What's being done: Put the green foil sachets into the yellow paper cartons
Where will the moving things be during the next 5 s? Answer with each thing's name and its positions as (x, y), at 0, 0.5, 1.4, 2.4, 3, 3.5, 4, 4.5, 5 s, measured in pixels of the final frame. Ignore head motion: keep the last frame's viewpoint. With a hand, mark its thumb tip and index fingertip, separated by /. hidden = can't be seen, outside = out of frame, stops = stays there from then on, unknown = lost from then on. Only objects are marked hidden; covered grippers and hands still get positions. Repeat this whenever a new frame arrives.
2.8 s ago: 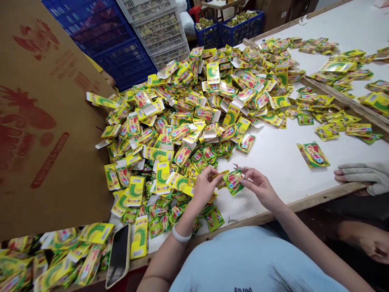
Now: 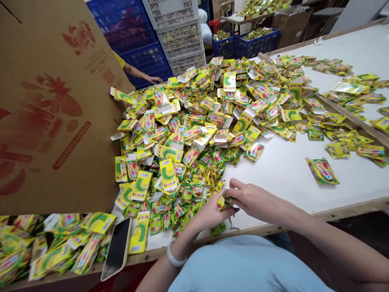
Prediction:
yellow paper carton: (224, 202) (239, 200) (326, 169) stops
yellow paper carton: hidden hidden (242, 144) (259, 169) (259, 169) (259, 169) (265, 168) (263, 168) (245, 199)
bunch of yellow-green foil sachets: hidden hidden hidden (235, 179) (240, 183) (244, 198) (283, 192) (304, 189) (255, 189)
left hand: (235, 210)/(235, 198) (245, 206)/(240, 175) (233, 153)/(233, 145) (221, 184)/(227, 170) (222, 175)/(224, 184) (247, 195)/(248, 197) (263, 183)/(271, 172) (269, 182)/(271, 176) (265, 219)/(253, 208)
right hand: (236, 198)/(231, 202) (244, 194)/(243, 198) (255, 148)/(247, 135) (234, 175)/(241, 177) (242, 179)/(245, 177) (246, 194)/(251, 183) (281, 188)/(278, 195) (297, 191)/(298, 194) (252, 192)/(248, 195)

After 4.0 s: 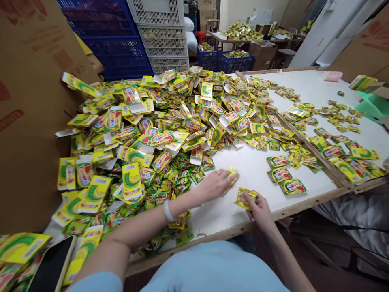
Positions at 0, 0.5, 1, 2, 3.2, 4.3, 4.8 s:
yellow paper carton: (232, 175) (230, 175) (210, 207) (257, 195) stops
bunch of yellow-green foil sachets: (246, 198) (263, 194) (221, 196) hidden hidden hidden hidden
bunch of green foil sachets: hidden hidden hidden hidden (207, 211) hidden (219, 206)
yellow paper carton: hidden hidden hidden hidden hidden (216, 199) (200, 192)
left hand: (230, 189)/(238, 179) (236, 188)/(238, 183) (228, 224)/(219, 214) (174, 197)/(174, 190) (198, 214)/(193, 205) (204, 198)/(208, 199) (204, 204)/(208, 190)
right hand: (244, 194)/(243, 201) (257, 196)/(259, 199) (218, 199)/(214, 202) (234, 188)/(233, 181) (205, 215)/(204, 214) unknown

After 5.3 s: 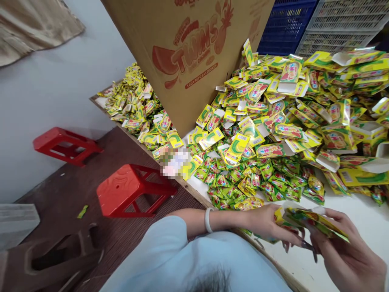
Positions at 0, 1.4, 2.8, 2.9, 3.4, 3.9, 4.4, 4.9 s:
yellow paper carton: (290, 217) outside stops
yellow paper carton: (236, 149) (236, 149) (246, 135) (260, 145) (278, 211) (283, 207) (284, 222) (380, 270)
bunch of green foil sachets: hidden hidden (298, 202) (297, 208) (300, 216) (316, 206) (300, 223) hidden
left hand: (311, 256)/(299, 241) (258, 183)/(264, 183) (257, 146)/(243, 120) (270, 161)/(260, 131) (291, 209)/(297, 217) (303, 247)/(286, 226) (293, 260)/(290, 236) (241, 178)/(257, 178)
right hand: (317, 233)/(314, 220) (305, 220)/(310, 198) (304, 205)/(298, 204) (305, 210)/(293, 203) (310, 231)/(299, 224) (324, 213)/(318, 208) (311, 234)/(299, 233) (364, 249)/(362, 238)

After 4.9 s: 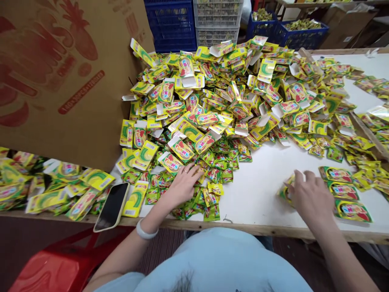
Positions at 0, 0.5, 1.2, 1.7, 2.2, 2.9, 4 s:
yellow paper carton: (288, 190) (285, 175) stops
bunch of green foil sachets: hidden (228, 170) (217, 179) (245, 172) (272, 161) (239, 165) (248, 194)
yellow paper carton: hidden hidden hidden (209, 117) (217, 126) (225, 177) (234, 201)
left hand: (193, 183)/(206, 174) (196, 177)/(203, 172) (215, 181)/(218, 175) (218, 123)/(213, 116) (215, 139)/(213, 126) (241, 191)/(236, 181) (250, 218)/(239, 204)
right hand: (279, 183)/(276, 176) (232, 168)/(229, 171) (223, 176)/(222, 174) (242, 170)/(245, 171) (267, 166)/(266, 162) (241, 170)/(233, 170) (254, 196)/(256, 197)

